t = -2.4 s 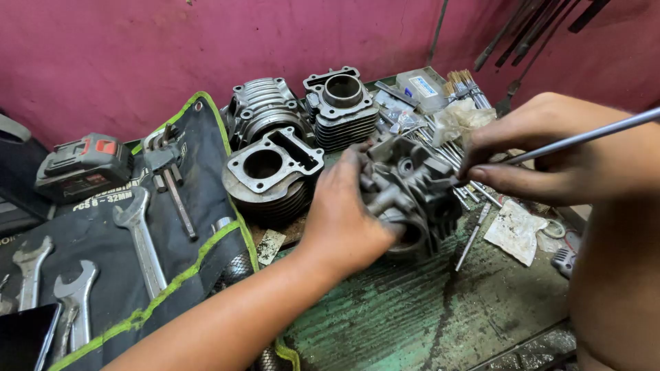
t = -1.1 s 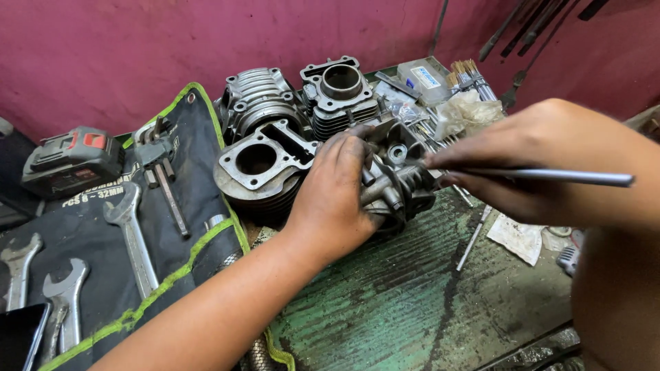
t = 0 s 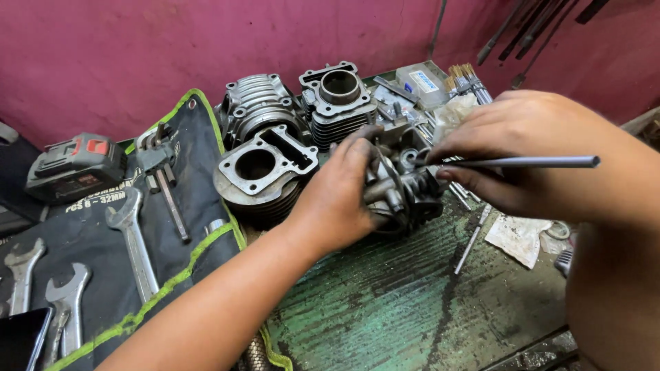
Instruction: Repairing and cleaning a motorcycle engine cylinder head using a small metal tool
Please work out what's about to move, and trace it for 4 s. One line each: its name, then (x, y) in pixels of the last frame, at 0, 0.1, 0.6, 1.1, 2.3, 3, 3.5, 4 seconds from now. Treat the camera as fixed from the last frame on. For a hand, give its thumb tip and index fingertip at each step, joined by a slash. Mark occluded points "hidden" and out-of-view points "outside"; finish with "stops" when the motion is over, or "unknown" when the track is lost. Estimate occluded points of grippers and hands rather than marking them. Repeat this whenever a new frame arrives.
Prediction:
thin metal scraping tool: (510, 163) (499, 161) (466, 152) (460, 138) (441, 167) (473, 157) (445, 135) (441, 125)
left hand: (386, 205)/(381, 145) (387, 204)/(382, 136) (399, 229)/(377, 144) (409, 214)/(381, 146) (419, 222)/(362, 136) (398, 228)/(376, 147) (394, 221)/(360, 136) (388, 220)/(359, 133)
right hand: (440, 178)/(435, 160) (439, 178)/(425, 164) (415, 160)/(398, 143) (419, 136)/(402, 125) (415, 166)/(395, 150) (421, 161)/(398, 144) (404, 131)/(393, 121) (391, 131)/(393, 121)

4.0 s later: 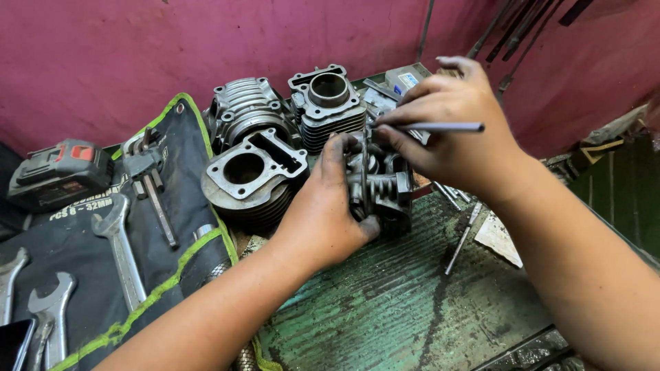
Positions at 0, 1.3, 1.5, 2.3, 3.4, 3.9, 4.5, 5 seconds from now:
grey metal cylinder head: (377, 185) (372, 188) (376, 183) (391, 177) (392, 191) stops
thin metal scraping tool: (428, 127) (403, 169) (442, 127) (431, 138) (474, 146) (452, 151) (440, 149) (449, 160)
left hand: (378, 222)/(347, 136) (392, 219)/(342, 128) (400, 208)/(333, 126) (411, 195)/(344, 126) (372, 204)/(350, 133) stops
right hand: (379, 133)/(381, 123) (363, 171)/(361, 167) (373, 151)/(371, 145) (381, 144)/(379, 136) (434, 156)/(404, 150) (428, 160)/(381, 150) (402, 145)/(377, 147) (422, 165)/(395, 149)

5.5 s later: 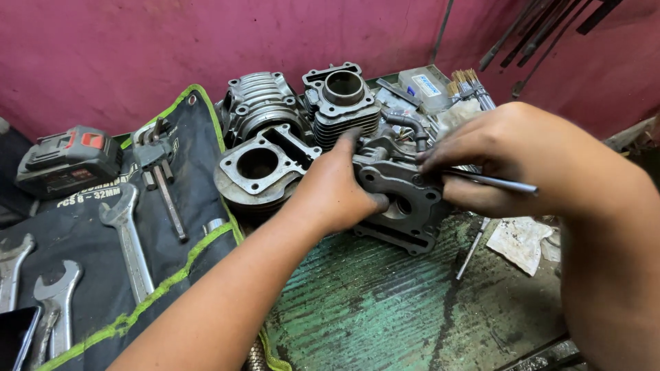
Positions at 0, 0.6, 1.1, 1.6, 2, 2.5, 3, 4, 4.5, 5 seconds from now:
grey metal cylinder head: (402, 193) (400, 194) (407, 187) (412, 198) (410, 204) (411, 200) (405, 193) (399, 197) stops
thin metal scraping tool: (482, 179) (495, 180) (477, 161) (471, 182) (496, 194) (476, 146) (503, 135) (483, 150) (486, 146) (470, 150)
left hand: (386, 205)/(358, 129) (393, 188)/(360, 122) (437, 212)/(373, 142) (430, 230)/(370, 122) (416, 228)/(377, 127) (444, 221)/(361, 132) (428, 219)/(371, 123) (397, 222)/(379, 117) (420, 193)/(394, 142) (401, 203)/(390, 130)
right hand: (443, 192)/(422, 173) (447, 186)/(434, 169) (432, 166)/(415, 146) (435, 189)/(411, 174) (449, 205)/(417, 193) (440, 169)/(421, 159) (457, 154)/(444, 144) (439, 161)/(429, 153) (433, 159)/(426, 151) (433, 170)/(417, 158)

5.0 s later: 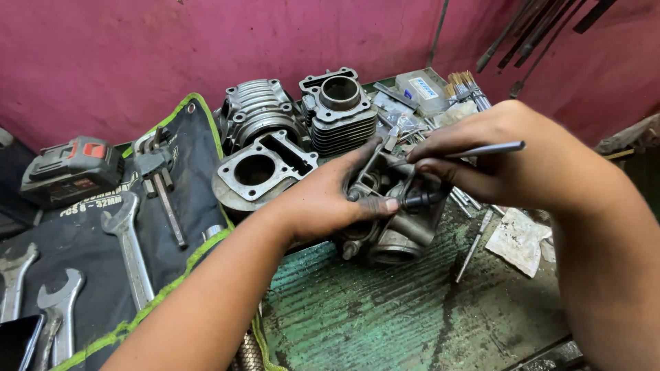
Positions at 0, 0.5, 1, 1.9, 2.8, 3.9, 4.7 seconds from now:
thin metal scraping tool: (462, 154) (481, 176) (490, 170) (469, 184) (465, 170) (468, 190) (470, 176)
left hand: (395, 208)/(385, 135) (377, 205)/(384, 145) (375, 179)/(381, 152) (433, 254)/(357, 170) (423, 263)/(367, 169) (417, 236)/(378, 160) (409, 240)/(364, 159)
right hand: (426, 174)/(410, 162) (435, 187)/(417, 175) (446, 181)/(422, 161) (445, 190)/(410, 181) (436, 180)/(417, 155) (432, 212)/(402, 185) (443, 188)/(404, 184)

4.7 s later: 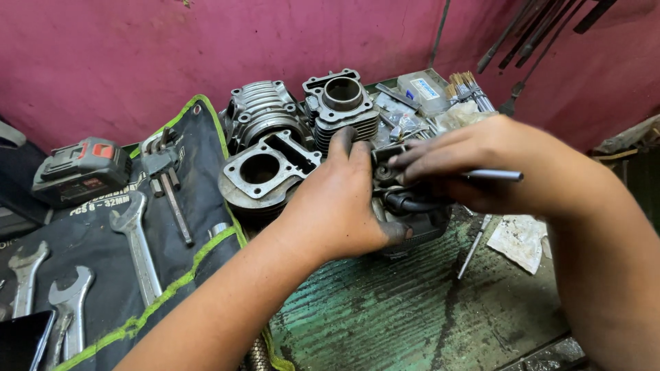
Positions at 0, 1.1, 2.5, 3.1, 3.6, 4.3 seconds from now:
thin metal scraping tool: (469, 173) (470, 155) (538, 113) (520, 118) (508, 125) (520, 124)
left hand: (411, 237)/(366, 159) (402, 230)/(348, 139) (431, 246)/(389, 137) (432, 250)/(389, 138) (432, 248)/(390, 138) (429, 253)/(390, 140)
right hand: (443, 185)/(405, 182) (419, 171)/(403, 153) (476, 142)/(463, 128) (467, 142)/(451, 127) (457, 156)/(441, 137) (463, 155)/(445, 136)

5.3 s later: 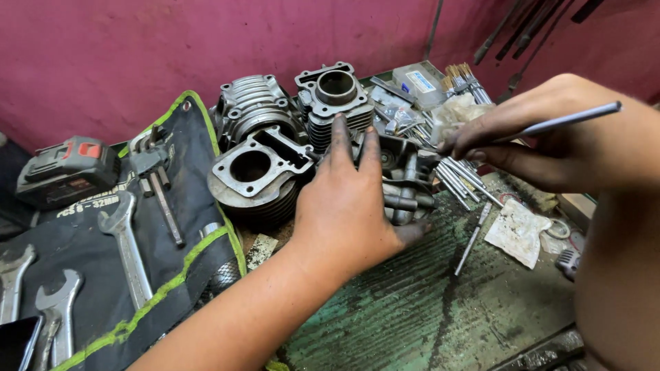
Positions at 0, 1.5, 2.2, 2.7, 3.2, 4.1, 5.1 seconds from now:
grey metal cylinder head: (394, 185) (388, 175) (386, 170) (386, 171) (386, 167) (384, 167) (382, 171)
thin metal scraping tool: (531, 131) (489, 152) (498, 180) (492, 179) (517, 152) (497, 156) (447, 140)
left hand: (424, 234)/(370, 129) (416, 229)/(381, 114) (391, 223)/(371, 109) (388, 219)/(375, 107) (388, 216)/(372, 108) (389, 215)/(373, 109) (398, 217)/(348, 116)
right hand: (478, 167)/(453, 148) (448, 174)/(420, 170) (462, 194)/(426, 188) (462, 198)/(433, 193) (474, 183)/(440, 177) (465, 174)/(430, 167) (410, 152)/(388, 136)

